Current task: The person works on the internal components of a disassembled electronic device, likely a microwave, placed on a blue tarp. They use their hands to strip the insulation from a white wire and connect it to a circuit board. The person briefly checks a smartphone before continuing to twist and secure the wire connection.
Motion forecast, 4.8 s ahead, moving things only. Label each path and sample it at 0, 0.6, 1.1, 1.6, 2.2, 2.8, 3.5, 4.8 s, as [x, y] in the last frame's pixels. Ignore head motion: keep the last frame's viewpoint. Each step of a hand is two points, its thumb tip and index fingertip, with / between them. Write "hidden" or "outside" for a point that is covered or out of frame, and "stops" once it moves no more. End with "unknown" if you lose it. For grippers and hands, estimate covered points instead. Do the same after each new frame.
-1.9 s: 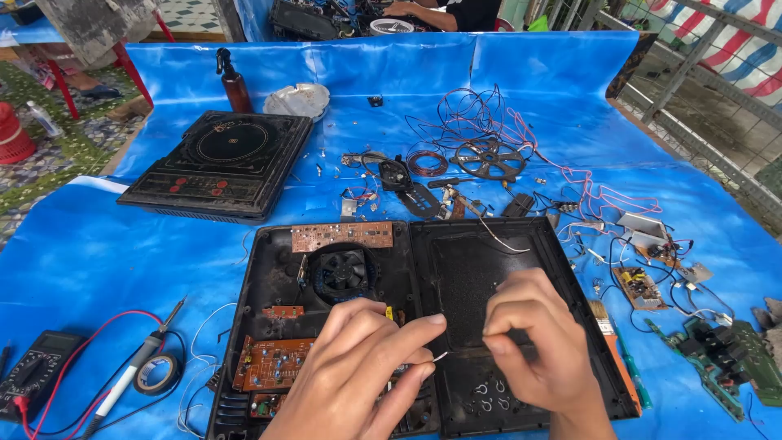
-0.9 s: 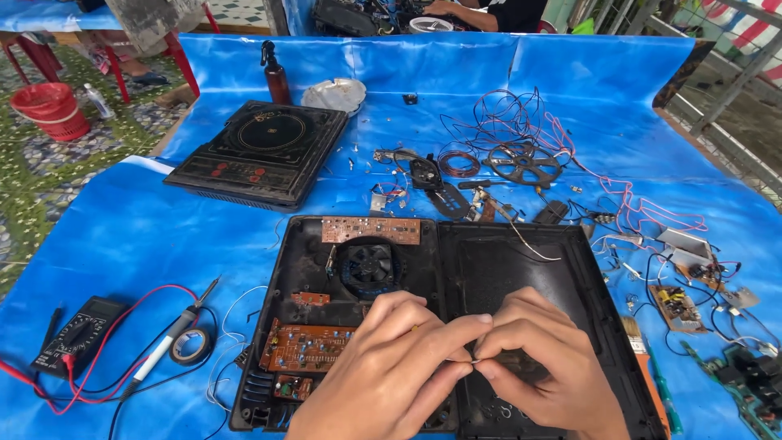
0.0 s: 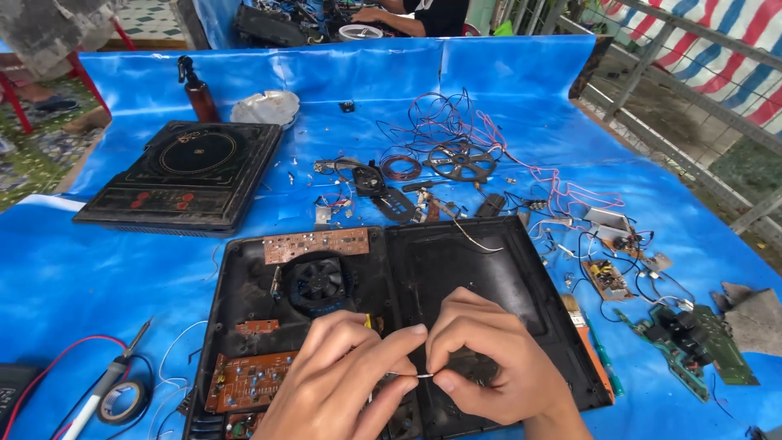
short white wire: [422, 375] [423, 378] [428, 382] [431, 384] [432, 382] [434, 382] [435, 381] outside
left hand: [410, 377]/[419, 329] [411, 378]/[422, 329] [425, 384]/[432, 342] [428, 385]/[435, 349] [427, 383]/[435, 347] [425, 376]/[438, 341] [423, 376]/[435, 341] outside/[495, 407]
right hand: [436, 371]/[434, 373] [430, 388]/[437, 377] [430, 383]/[445, 379] [432, 384]/[453, 378] [437, 384]/[459, 380] [440, 383]/[454, 375] [438, 382]/[451, 371] outside

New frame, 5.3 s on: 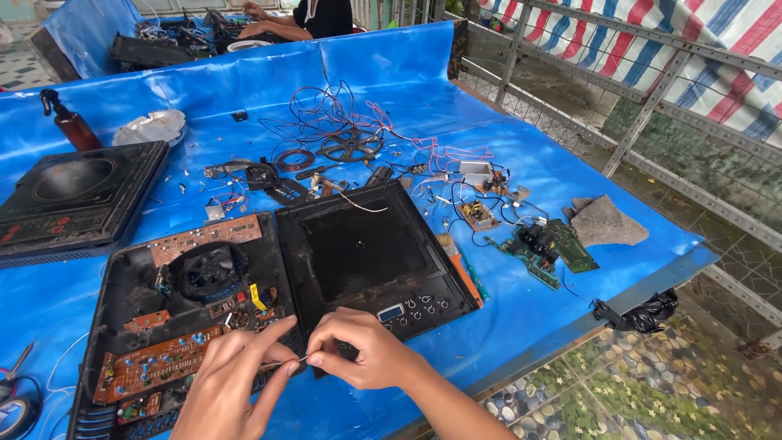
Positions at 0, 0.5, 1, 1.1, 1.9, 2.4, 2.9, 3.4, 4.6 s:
short white wire: [299, 359] [298, 362] [286, 342] [281, 333] [280, 335] [279, 329] [279, 327] [274, 325] [275, 334]
left hand: [293, 367]/[296, 318] [288, 366]/[291, 321] [288, 345]/[290, 303] [283, 337]/[288, 299] [273, 342]/[272, 307] [276, 347]/[275, 317] [264, 342]/[267, 326] [256, 343]/[260, 327] [262, 345]/[264, 338]
right hand: [309, 355]/[312, 359] [307, 357]/[305, 362] [294, 337]/[300, 340] [286, 327]/[293, 328] [286, 322]/[300, 330] [286, 319]/[290, 321] [291, 318]/[306, 324] [293, 317]/[295, 316] [290, 330]/[289, 326]

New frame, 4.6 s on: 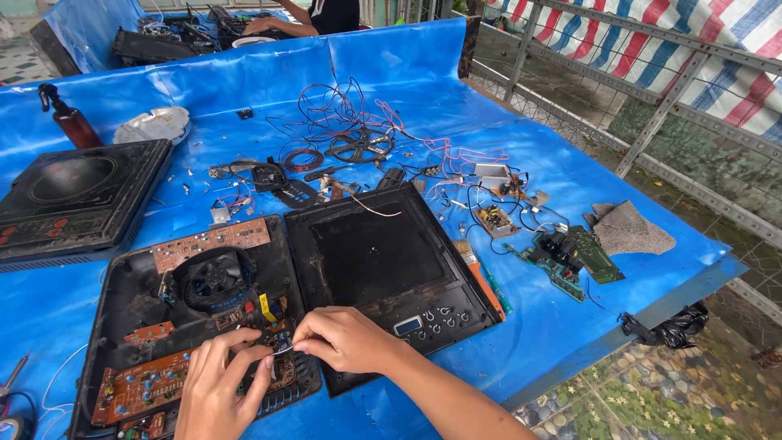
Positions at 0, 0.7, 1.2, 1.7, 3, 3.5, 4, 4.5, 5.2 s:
left hand: [268, 362]/[270, 353] [267, 364]/[270, 357] [267, 364]/[270, 358] [266, 355]/[270, 352] [268, 363]/[267, 356] [265, 363]/[267, 357] [264, 361]/[264, 358] [266, 362]/[256, 362] [259, 359]/[256, 359]

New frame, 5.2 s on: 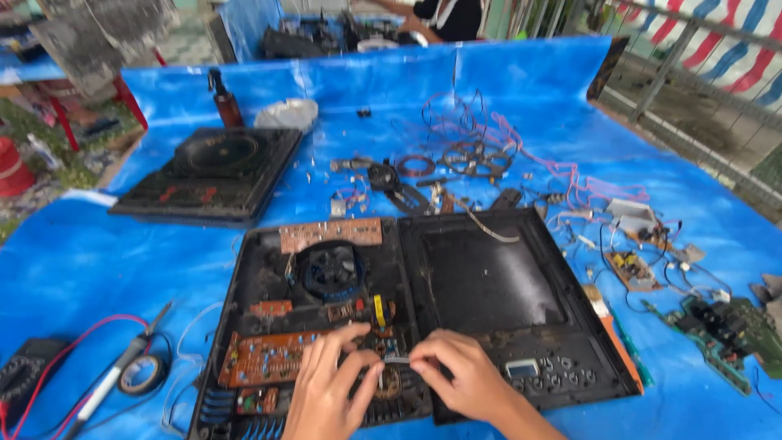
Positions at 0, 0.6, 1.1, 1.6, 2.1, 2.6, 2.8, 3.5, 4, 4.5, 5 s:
left hand: [380, 366]/[374, 363] [377, 367]/[374, 363] [376, 368]/[377, 360] [375, 362]/[377, 364] [372, 364]/[376, 368] [374, 367]/[371, 372] [374, 367]/[370, 371] [375, 369]/[368, 376] [375, 366]/[372, 334] [372, 365]/[369, 360] [366, 359]/[362, 359]

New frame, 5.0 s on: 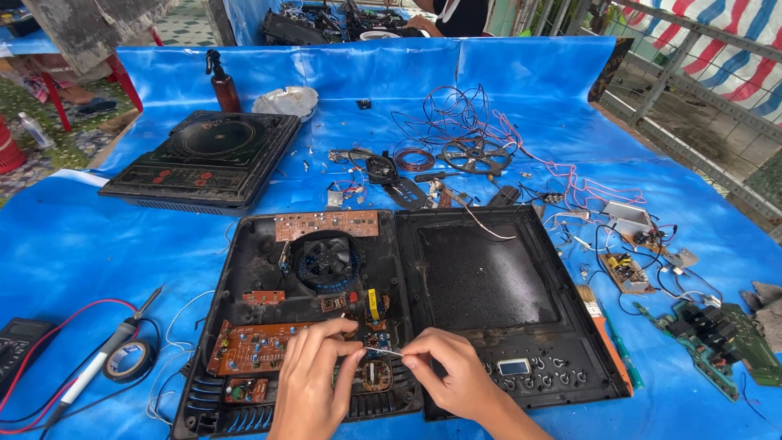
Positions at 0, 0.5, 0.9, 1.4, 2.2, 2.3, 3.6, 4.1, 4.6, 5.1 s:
left hand: [359, 352]/[355, 351] [371, 358]/[366, 362] [385, 363]/[384, 365] [386, 365]/[381, 363] [382, 360]/[379, 359] [384, 363]/[380, 362] [381, 362]/[379, 359] [384, 368]/[387, 345] [384, 363]/[392, 339] [386, 365]/[395, 340]
right hand: [405, 356]/[403, 358] [411, 350]/[414, 316] [403, 357]/[402, 354] [404, 359]/[402, 356] [400, 365]/[398, 361] [398, 363]/[399, 364] [397, 363]/[397, 365] [407, 350]/[404, 358] stops

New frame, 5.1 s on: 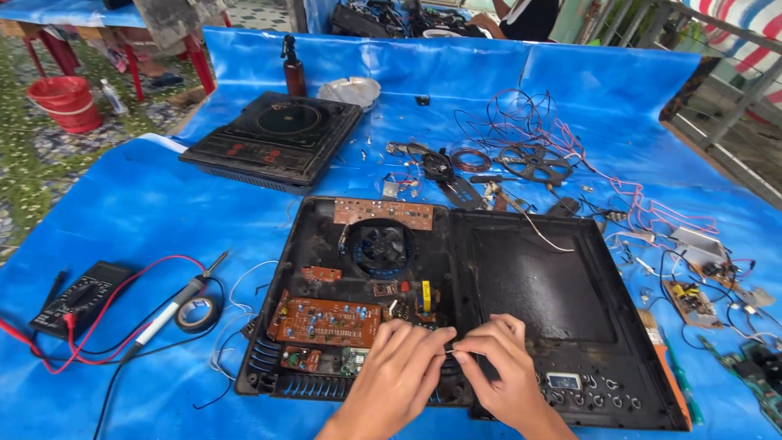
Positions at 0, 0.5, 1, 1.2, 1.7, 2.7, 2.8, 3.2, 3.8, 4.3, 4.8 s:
short white wire: [450, 351] [458, 337] [480, 306] [467, 314] [474, 341] [462, 374] [461, 376] [472, 344] [443, 341] stops
left hand: [442, 357]/[454, 334] [435, 349]/[439, 323] [427, 328]/[412, 339] [428, 301]/[396, 332] [434, 330]/[428, 332] [430, 338]/[444, 335] [430, 338]/[443, 335] [403, 314]/[414, 303] [416, 357]/[415, 345] [416, 363]/[417, 354] [417, 366]/[416, 356]
right hand: [459, 354]/[456, 353] [481, 336]/[476, 333] [501, 315]/[502, 311] [489, 321]/[480, 319] [494, 332]/[478, 329] [483, 356]/[469, 371] [478, 361]/[468, 376] [499, 334]/[488, 335] [468, 334]/[457, 334] [467, 336]/[457, 341] [464, 342]/[456, 345]

